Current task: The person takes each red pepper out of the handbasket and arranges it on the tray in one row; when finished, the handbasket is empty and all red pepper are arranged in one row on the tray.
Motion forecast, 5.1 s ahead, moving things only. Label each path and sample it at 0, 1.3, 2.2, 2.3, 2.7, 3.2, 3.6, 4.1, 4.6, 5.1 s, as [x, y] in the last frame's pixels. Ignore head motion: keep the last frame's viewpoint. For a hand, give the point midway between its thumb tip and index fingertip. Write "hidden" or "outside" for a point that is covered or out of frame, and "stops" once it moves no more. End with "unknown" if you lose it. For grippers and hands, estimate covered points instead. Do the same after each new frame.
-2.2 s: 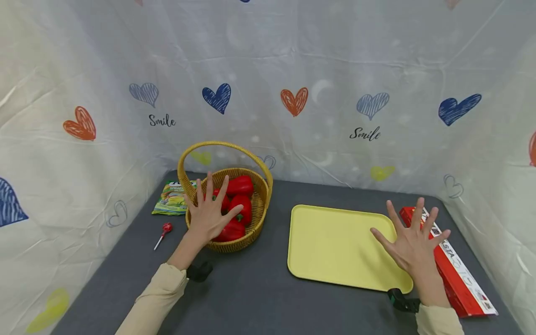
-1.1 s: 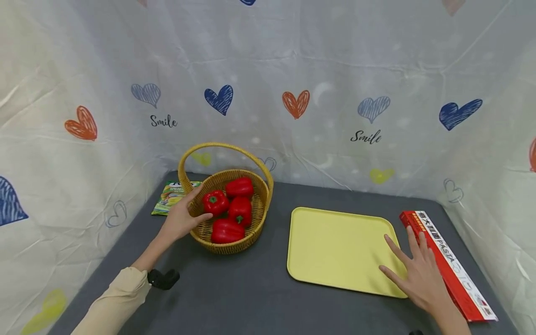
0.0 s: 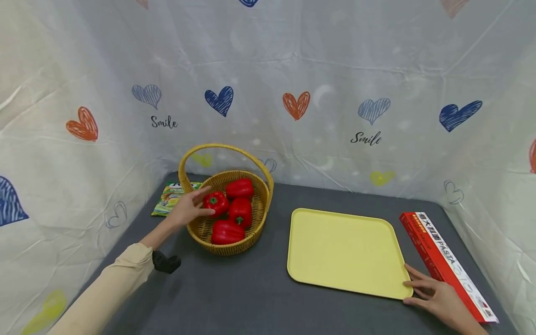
red bell pepper: [216, 204] [218, 201] [217, 200] [218, 201] [240, 211] [288, 233] [316, 235] [331, 225] [350, 218] [370, 217]
left hand: [212, 199] [218, 197] [215, 191] [217, 192] [240, 204] [289, 226] [318, 228] [334, 219] [355, 213] [375, 213]

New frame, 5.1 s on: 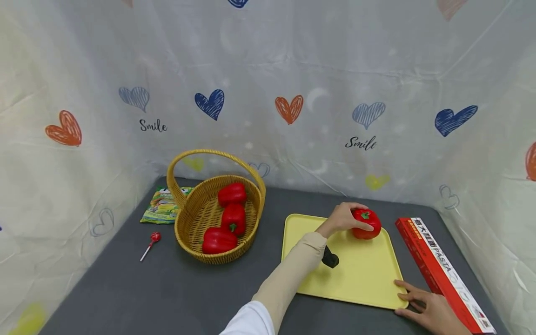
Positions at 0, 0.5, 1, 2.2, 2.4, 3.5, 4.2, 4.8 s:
red bell pepper: [365, 223] [373, 224] [378, 225] stops
left hand: [370, 219] [378, 219] [378, 221] [377, 215] [368, 212] [254, 214] [240, 188] [238, 189]

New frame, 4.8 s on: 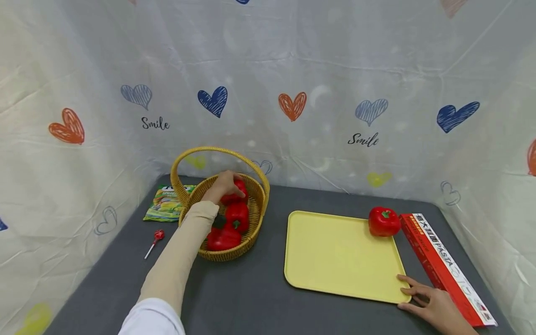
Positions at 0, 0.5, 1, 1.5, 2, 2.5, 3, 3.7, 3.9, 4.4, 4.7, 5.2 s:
red bell pepper: [235, 191] [232, 187] [232, 185] [230, 191] [230, 204] [266, 220] [308, 229] [322, 217] [326, 216] [343, 214] [349, 213] [356, 216]
left hand: [241, 187] [233, 180] [230, 177] [227, 184] [226, 197] [264, 212] [307, 224] [323, 213] [326, 211] [344, 209] [351, 209] [357, 212]

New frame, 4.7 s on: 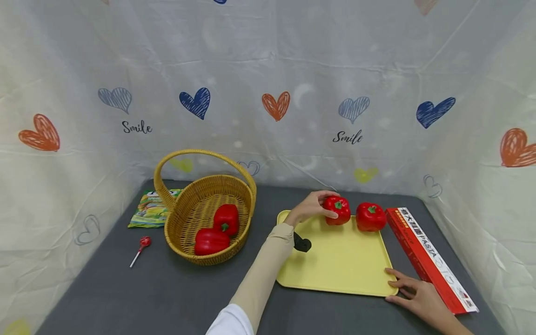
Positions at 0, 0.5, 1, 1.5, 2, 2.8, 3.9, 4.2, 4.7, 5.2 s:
red bell pepper: [226, 220] [226, 220] [226, 220] [226, 220] [226, 220] [226, 220] [226, 208] [223, 205] stops
left hand: [338, 206] [344, 209] [345, 209] [337, 199] [297, 221] [218, 219] [223, 204] [220, 199] stops

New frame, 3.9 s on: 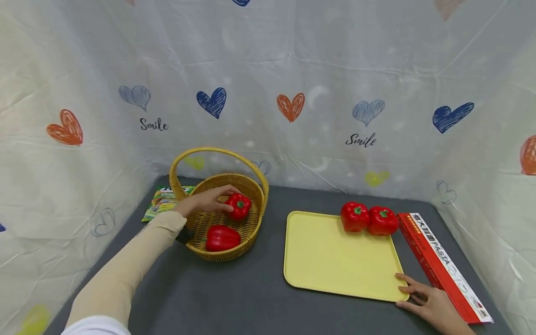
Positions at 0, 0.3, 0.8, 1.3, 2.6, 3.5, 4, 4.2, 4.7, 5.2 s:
red bell pepper: [238, 207] [235, 203] [235, 202] [234, 201] [251, 216] [306, 227] [313, 220] [317, 219] [327, 216] [331, 216]
left hand: [235, 202] [232, 197] [234, 197] [232, 195] [245, 209] [304, 221] [313, 215] [317, 213] [327, 211] [330, 210]

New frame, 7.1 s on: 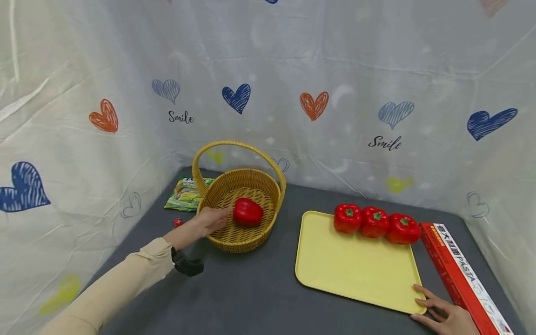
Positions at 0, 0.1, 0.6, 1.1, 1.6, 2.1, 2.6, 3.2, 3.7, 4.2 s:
red bell pepper: [248, 212] [248, 213] [250, 209] [253, 209] [261, 207] [262, 205] [261, 205] [257, 206] [260, 212] [290, 220]
left hand: [230, 212] [232, 215] [237, 204] [243, 200] [259, 200] [263, 201] [263, 202] [260, 200] [264, 205] [294, 214]

